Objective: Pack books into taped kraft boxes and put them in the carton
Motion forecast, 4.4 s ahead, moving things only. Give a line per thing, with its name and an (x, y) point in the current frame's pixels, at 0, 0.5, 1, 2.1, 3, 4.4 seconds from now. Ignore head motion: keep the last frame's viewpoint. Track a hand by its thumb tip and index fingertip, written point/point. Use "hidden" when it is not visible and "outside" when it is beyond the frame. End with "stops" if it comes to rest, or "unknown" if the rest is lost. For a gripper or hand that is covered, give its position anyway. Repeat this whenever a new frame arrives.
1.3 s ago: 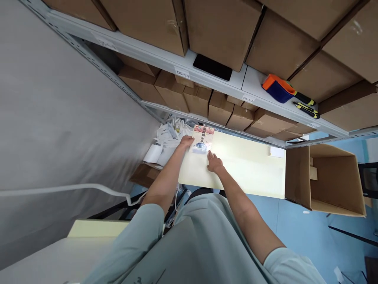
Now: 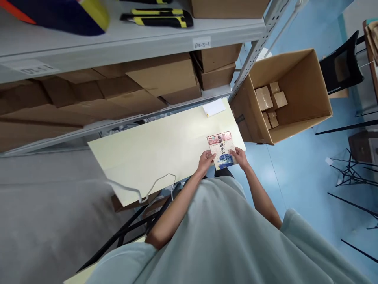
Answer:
book with red and blue cover: (223, 150) (227, 142) (225, 140) (225, 140) (225, 140) hidden
left hand: (216, 153)/(213, 153) (220, 147)/(219, 147) (219, 147)/(218, 146) (220, 145)/(218, 145) (227, 146)/(226, 145) (221, 148)/(217, 147)
right hand: (229, 149)/(228, 150) (236, 142)/(235, 143) (241, 139)/(240, 140) (241, 139)/(239, 139) (230, 143)/(231, 144) (217, 145)/(220, 145)

